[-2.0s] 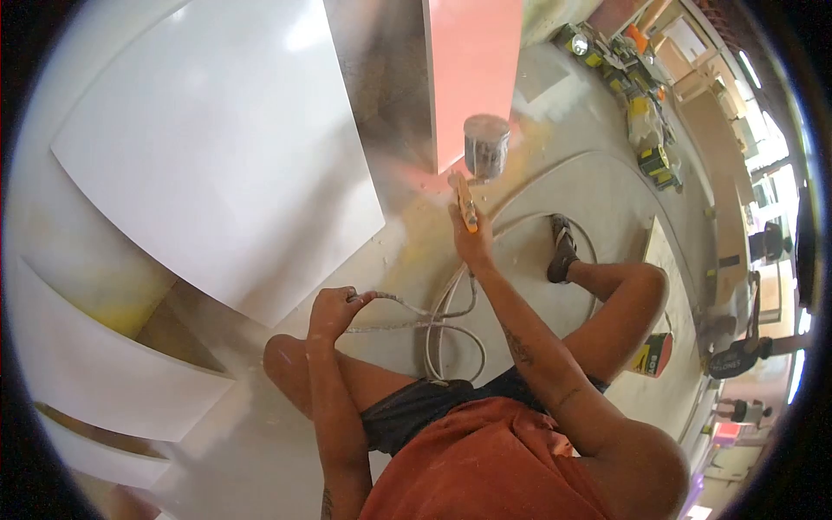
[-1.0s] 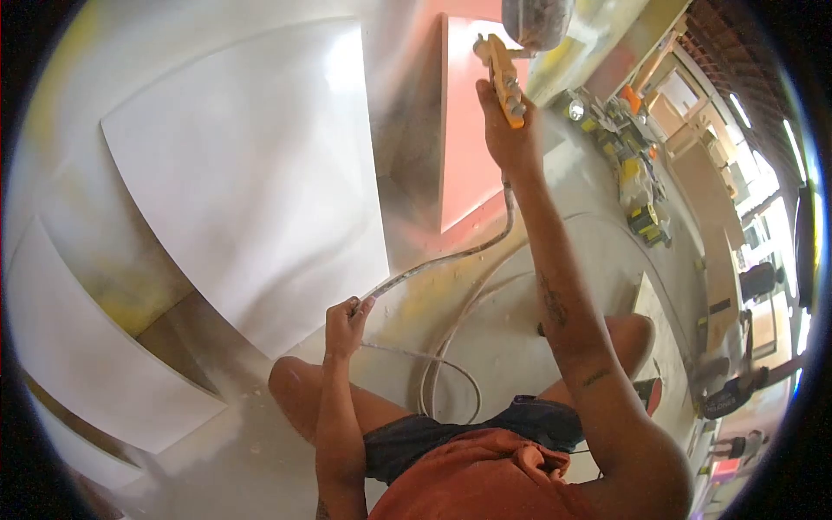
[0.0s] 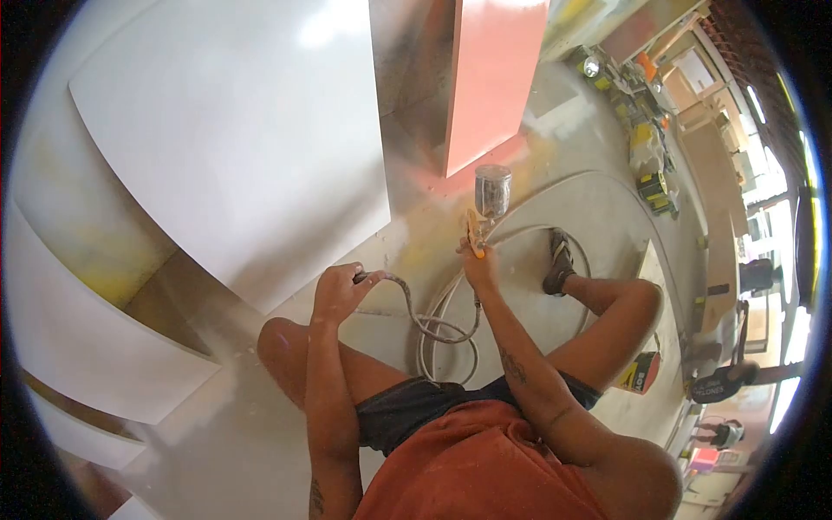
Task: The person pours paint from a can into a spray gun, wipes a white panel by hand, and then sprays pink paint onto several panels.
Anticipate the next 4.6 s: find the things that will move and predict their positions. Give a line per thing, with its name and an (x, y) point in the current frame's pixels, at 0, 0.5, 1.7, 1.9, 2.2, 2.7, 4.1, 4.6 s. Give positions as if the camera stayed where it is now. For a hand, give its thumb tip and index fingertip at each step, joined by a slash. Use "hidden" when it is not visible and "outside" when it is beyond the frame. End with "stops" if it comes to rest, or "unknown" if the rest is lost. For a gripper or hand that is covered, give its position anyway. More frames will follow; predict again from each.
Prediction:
orange spray gun with metal cup: (484, 216) (486, 152) (473, 156) (473, 201) (484, 228) (605, 90) (715, 134) (719, 151)
paint-stained air hose: (416, 320) (418, 285) (398, 294) (388, 322) (400, 328) (476, 239) (661, 217) (709, 215)
left hand: (383, 274)/(355, 286) (351, 258)/(341, 280) (323, 260)/(314, 289) (336, 266)/(323, 292) (362, 277)/(342, 295) (396, 278)/(387, 277) (652, 181)/(630, 169) (706, 131)/(700, 154)
right hand: (464, 239)/(464, 244) (462, 182)/(466, 193) (450, 189)/(457, 203) (449, 230)/(455, 239) (461, 252)/(465, 257) (579, 120)/(574, 132) (714, 160)/(701, 151) (722, 183)/(710, 170)

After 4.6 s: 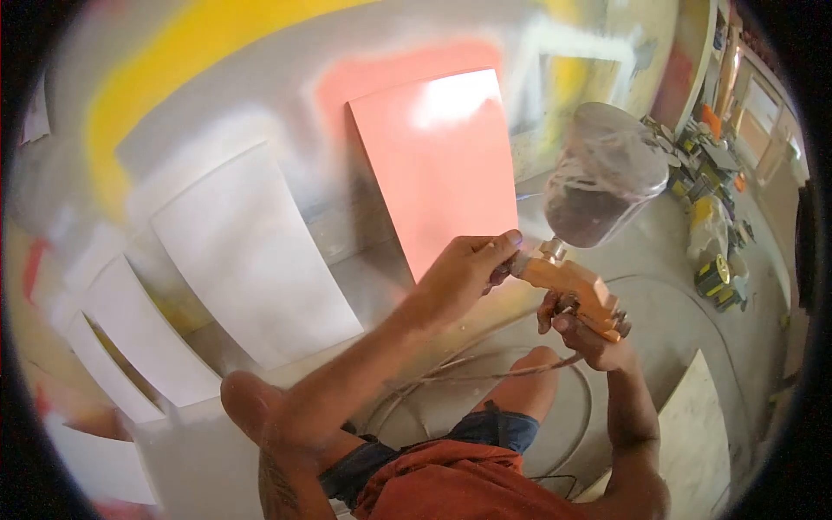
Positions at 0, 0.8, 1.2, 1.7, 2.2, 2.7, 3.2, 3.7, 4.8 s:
orange spray gun with metal cup: (578, 253) (551, 11) (526, 2) outside outside (425, 5) (546, 10) (582, 145) (434, 367)
paint-stained air hose: (487, 376) (564, 284) (573, 276) (568, 277) (560, 320) (558, 312) (568, 286) (523, 356) (423, 439)
left hand: (514, 233)/(511, 275) (429, 389)/(430, 383) (468, 355)/(452, 325) (455, 362)/(445, 380) (444, 392)/(436, 401) (444, 391)/(436, 395) (455, 387)/(447, 386) (435, 381)/(433, 373) (390, 392)/(398, 374)
right hand: (564, 317)/(552, 295) (544, 31)/(549, 42) (525, 18)/(532, 30) (511, 11)/(524, 21) outside/(405, 13) (416, 24)/(438, 31) (531, 24)/(540, 34) (588, 171)/(570, 156) (453, 413)/(429, 412)

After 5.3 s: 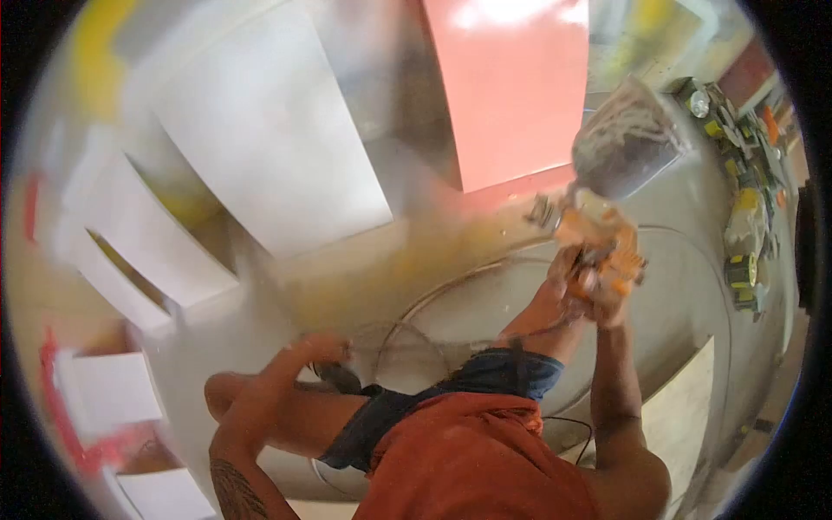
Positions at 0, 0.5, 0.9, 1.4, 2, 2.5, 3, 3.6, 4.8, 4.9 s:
orange spray gun with metal cup: (601, 201) (461, 217) (475, 213) (454, 106) outside (463, 171) (460, 233) (363, 100) (371, 197) (374, 239)
paint-stained air hose: (449, 346) (469, 316) (469, 321) (452, 274) (447, 236) (459, 314) (447, 344) (402, 293) (339, 345) (336, 370)
left hand: (348, 377)/(342, 362) (409, 352)/(404, 348) (404, 347)/(403, 349) (388, 339)/(382, 340) (385, 330)/(384, 326) (386, 342)/(383, 340) (384, 348)/(376, 349) (342, 349)/(342, 346) (285, 358)/(288, 353) (288, 361)/(290, 357)
right hand: (592, 275)/(567, 265) (466, 247)/(470, 245) (477, 246)/(477, 246) (455, 145)/(457, 153) (451, 31)/(444, 48) (465, 207)/(471, 213) (457, 265)/(459, 261) (353, 145)/(360, 162) (359, 239)/(369, 245) (363, 273)/(377, 275)

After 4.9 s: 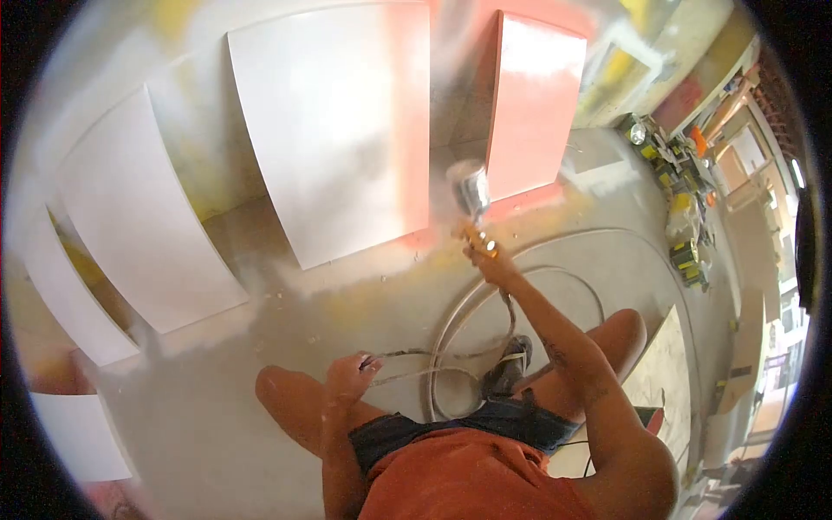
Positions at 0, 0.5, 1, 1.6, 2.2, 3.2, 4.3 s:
orange spray gun with metal cup: (474, 220) (515, 95) (457, 230) (467, 175) (496, 86) (443, 150) (404, 240)
paint-stained air hose: (442, 355) (430, 274) (423, 360) (408, 327) (406, 272) (406, 305) (405, 359)
left hand: (380, 361)/(370, 361) (375, 358)/(365, 366) (354, 347)/(348, 356) (330, 337)/(331, 355) (333, 341)/(336, 360) (325, 341)/(325, 345) (325, 343)/(320, 339)
right hand: (465, 250)/(471, 254) (481, 131)/(479, 141) (447, 258)/(451, 260) (452, 211)/(452, 215) (458, 122)/(456, 137) (420, 188)/(422, 190) (405, 274)/(414, 284)

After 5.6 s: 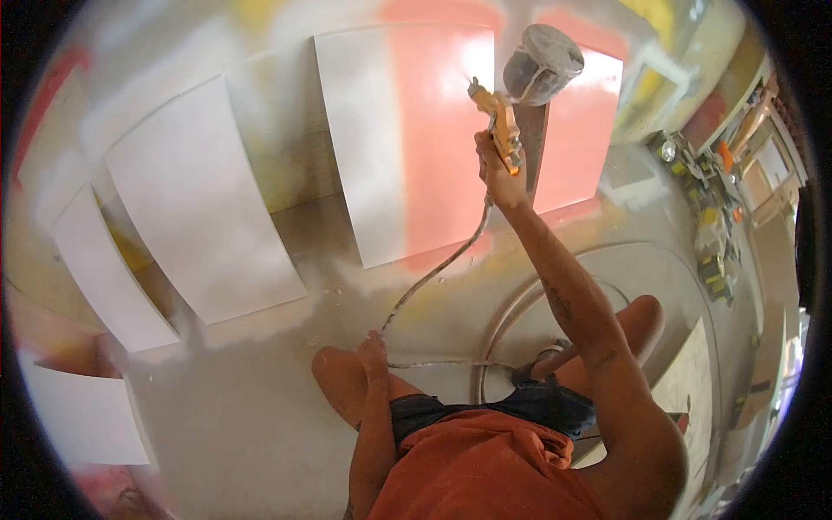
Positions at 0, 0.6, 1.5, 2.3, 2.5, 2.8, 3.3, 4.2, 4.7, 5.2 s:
orange spray gun with metal cup: (510, 104) (472, 167) (459, 166) (443, 197) (467, 109) (448, 215) (446, 122) (454, 126) (424, 250) (419, 169)
paint-stained air hose: (439, 266) (448, 316) (444, 316) (444, 332) (424, 280) (443, 336) (425, 289) (419, 282) (435, 353) (420, 307)
left hand: (376, 332)/(384, 346) (372, 331)/(380, 343) (366, 331)/(374, 346) (364, 334)/(372, 347) (363, 334)/(370, 347) (355, 339)/(364, 347) (362, 336)/(370, 351) (355, 336)/(363, 348) (357, 336)/(365, 348) (349, 341)/(356, 350)
right hand: (477, 141)/(478, 153) (463, 204)/(466, 210) (452, 200)/(453, 205) (439, 235)/(443, 234) (441, 152)/(445, 166) (444, 254)/(448, 252) (429, 166)/(434, 176) (427, 176)/(431, 182) (426, 284)/(433, 286) (409, 212)/(408, 209)

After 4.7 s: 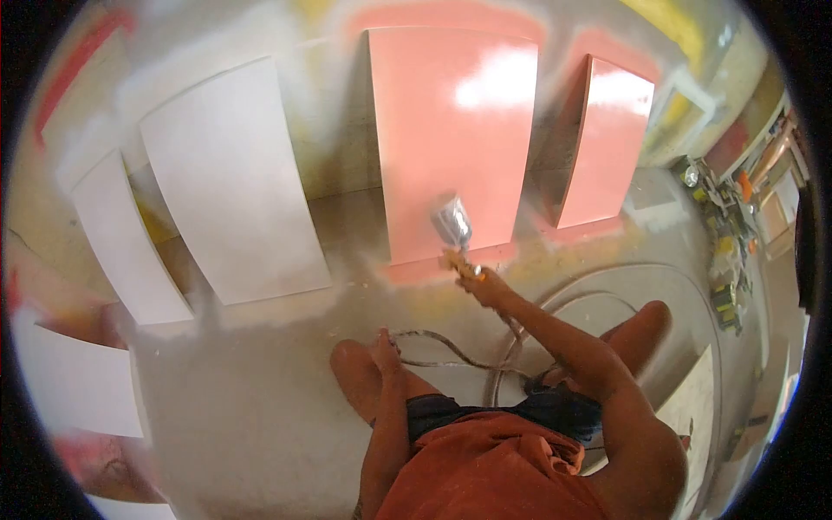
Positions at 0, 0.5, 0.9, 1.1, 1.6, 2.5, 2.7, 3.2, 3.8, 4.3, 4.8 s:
orange spray gun with metal cup: (458, 248) (466, 167) (445, 249) (459, 128) (449, 277) (474, 283) (472, 265) (531, 137) (494, 176) (478, 252) (543, 154)
paint-stained air hose: (456, 352) (445, 306) (452, 353) (442, 294) (453, 361) (450, 368) (449, 363) (443, 282) (452, 312) (460, 354) (442, 278)
right hand: (457, 282)/(463, 285) (453, 208)/(451, 205) (446, 282)/(452, 282) (443, 169)/(445, 172) (451, 309)/(449, 306) (468, 312)/(468, 316) (463, 299)/(466, 304) (497, 174)/(495, 181) (481, 207)/(478, 206) (475, 283)/(478, 287) (507, 183)/(507, 189)

